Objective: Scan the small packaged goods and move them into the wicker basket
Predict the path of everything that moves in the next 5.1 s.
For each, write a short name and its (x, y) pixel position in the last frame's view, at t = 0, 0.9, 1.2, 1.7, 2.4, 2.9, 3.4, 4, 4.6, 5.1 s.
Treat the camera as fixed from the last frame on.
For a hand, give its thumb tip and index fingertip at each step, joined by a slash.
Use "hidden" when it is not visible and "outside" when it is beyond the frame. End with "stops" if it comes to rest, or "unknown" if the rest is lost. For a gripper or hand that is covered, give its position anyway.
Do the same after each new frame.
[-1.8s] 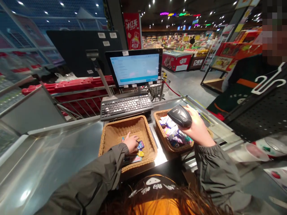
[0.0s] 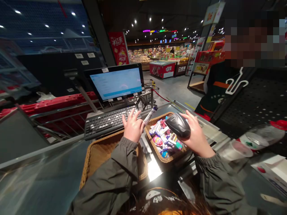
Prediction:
black handheld barcode scanner: (178, 125) (138, 137) (138, 136) (135, 137) (130, 142) (167, 132) (184, 127) (183, 124) (178, 126) (163, 137)
white and purple stick packet: (149, 116) (118, 125) (117, 126) (113, 143) (111, 154) (110, 161) stops
white and purple stick packet: hidden hidden hidden hidden hidden hidden hidden hidden (151, 119) (136, 123)
left hand: (144, 123)/(143, 126) (112, 132)/(113, 136) (111, 133)/(112, 137) (109, 147)/(110, 149) (113, 160)/(113, 158) (142, 139)/(140, 137) (157, 127)/(154, 127) (158, 129)/(157, 130) (144, 123)/(148, 123) (130, 127)/(136, 128)
right hand: (177, 134)/(177, 119) (142, 145)/(136, 133) (142, 144)/(136, 133) (139, 146)/(133, 136) (135, 151)/(128, 139) (167, 141)/(165, 125) (183, 135)/(184, 120) (182, 131)/(182, 118) (178, 134)/(177, 119) (165, 144)/(159, 131)

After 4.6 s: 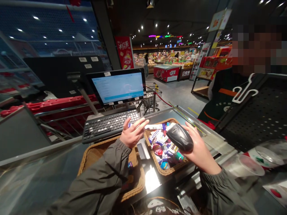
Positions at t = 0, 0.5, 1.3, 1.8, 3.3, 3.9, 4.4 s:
black handheld barcode scanner: (180, 137) (162, 149) (140, 157) (131, 161) (164, 142) (185, 134) (188, 132)
white and purple stick packet: (150, 127) (134, 131) (110, 141) (97, 145) hidden (115, 158) (115, 158)
left hand: (143, 131)/(148, 131) (128, 135)/(134, 136) (106, 144)/(112, 144) (94, 150)/(98, 151) (132, 149)/(131, 148) (164, 135)/(161, 132) (158, 132)/(158, 132)
right hand: (180, 146)/(179, 129) (164, 157)/(159, 142) (143, 166)/(136, 150) (134, 172)/(127, 157) (163, 152)/(162, 134) (184, 142)/(185, 127) (187, 140)/(187, 124)

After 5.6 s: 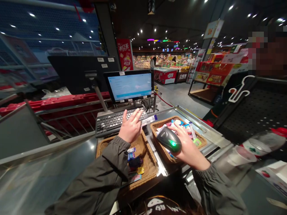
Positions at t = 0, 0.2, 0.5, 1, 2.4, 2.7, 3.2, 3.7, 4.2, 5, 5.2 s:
black handheld barcode scanner: (169, 139) (165, 140) (161, 141) (156, 141) (195, 130) (198, 127) (197, 127) (183, 134) (160, 142) (151, 145) (154, 142)
white and purple stick packet: (147, 121) (142, 122) (135, 126) (127, 139) (123, 157) (123, 157) hidden hidden hidden hidden hidden
white and purple stick packet: hidden hidden hidden hidden hidden hidden hidden (159, 117) (138, 122) (130, 126) (130, 131)
left hand: (141, 125)/(140, 126) (137, 127)/(136, 127) (131, 130)/(130, 131) (123, 145)/(124, 142) (168, 131)/(163, 128) (166, 128)/(163, 127) (166, 126)/(166, 125) (153, 120)/(155, 119) (132, 125)/(134, 123) (123, 129)/(126, 128) (125, 135)/(127, 134)
right hand: (171, 148)/(166, 135) (167, 149)/(163, 134) (164, 149)/(159, 135) (159, 150)/(154, 136) (194, 138)/(194, 122) (197, 135)/(197, 120) (196, 134)/(197, 119) (183, 142)/(181, 130) (163, 150)/(158, 137) (154, 153)/(149, 141) (157, 151)/(152, 138)

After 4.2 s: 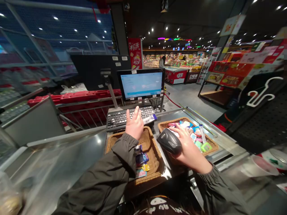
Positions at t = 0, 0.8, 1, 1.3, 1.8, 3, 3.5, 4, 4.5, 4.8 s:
black handheld barcode scanner: (170, 142) (160, 143) (163, 141) (169, 138) (191, 133) (220, 130) (214, 131) (195, 134) (175, 138) (166, 138)
white and purple stick packet: (148, 120) (140, 123) (140, 128) (139, 141) hidden hidden hidden hidden hidden hidden
white and purple stick packet: hidden hidden hidden hidden hidden hidden (172, 128) (173, 121) (161, 123) (150, 126)
left hand: (142, 122)/(143, 121) (133, 126)/(135, 125) (134, 132)/(135, 131) (135, 146)/(136, 144) (145, 156)/(141, 153) (170, 130)/(171, 132) (167, 128)/(168, 131) (165, 119)/(166, 122) (150, 121)/(151, 124) (139, 124)/(140, 128)
right hand: (172, 149)/(167, 136) (162, 152)/(158, 139) (166, 150)/(161, 136) (172, 147)/(167, 133) (190, 141)/(190, 126) (219, 137)/(220, 124) (213, 137)/(213, 124) (196, 143)/(193, 128) (179, 145)/(172, 132) (169, 146)/(163, 133)

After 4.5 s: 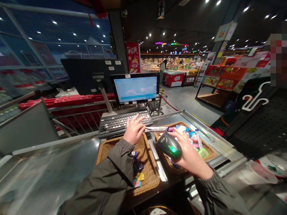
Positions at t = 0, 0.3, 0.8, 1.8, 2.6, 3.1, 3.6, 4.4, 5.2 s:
black handheld barcode scanner: (169, 146) (159, 147) (147, 149) (203, 141) (213, 136) (213, 136) (204, 136) (160, 144) (151, 148)
white and purple stick packet: (155, 129) (143, 132) (126, 148) (119, 158) stops
small white and yellow rounded packet: hidden hidden hidden hidden hidden hidden (176, 117) (138, 128) (129, 138)
left hand: (144, 128)/(145, 131) (132, 132)/(133, 135) (118, 147)/(119, 149) (165, 142)/(164, 140) (181, 133)/(178, 130) (180, 131)/(178, 132) (171, 117)/(169, 120) (132, 129)/(130, 132) (122, 138)/(122, 141)
right hand: (173, 154)/(166, 139) (162, 155)/(156, 141) (150, 158)/(144, 145) (201, 150)/(202, 134) (213, 144)/(213, 129) (212, 144)/(212, 131) (203, 144)/(202, 129) (164, 151)/(157, 138) (155, 157)/(149, 142)

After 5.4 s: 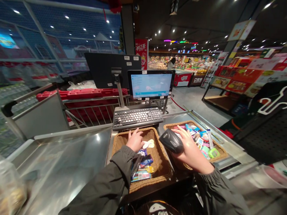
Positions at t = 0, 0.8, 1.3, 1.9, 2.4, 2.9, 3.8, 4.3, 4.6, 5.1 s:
black handheld barcode scanner: (171, 140) (171, 145) (206, 132) (225, 133) (224, 134) (193, 136) (159, 139) (156, 141) (160, 141) (165, 140)
small white and yellow rounded packet: (149, 144) (150, 166) stops
white and purple stick packet: hidden hidden hidden hidden (190, 124) (169, 120) (140, 126) (134, 129) (141, 139) (146, 144)
left hand: (143, 143)/(143, 145) (146, 161)/(146, 158) (182, 136)/(179, 135) (187, 138)/(184, 137) (182, 127)/(182, 127) (160, 124)/(160, 124) (131, 131)/(131, 130) (126, 134)/(126, 133) (133, 142)/(133, 141) (141, 145)/(141, 145)
right hand: (175, 151)/(170, 135) (176, 155)/(169, 141) (206, 141)/(205, 127) (224, 140)/(225, 128) (222, 142)/(222, 129) (196, 144)/(192, 130) (163, 149)/(157, 139) (161, 150)/(154, 137) (164, 151)/(158, 139) (169, 149)/(164, 137)

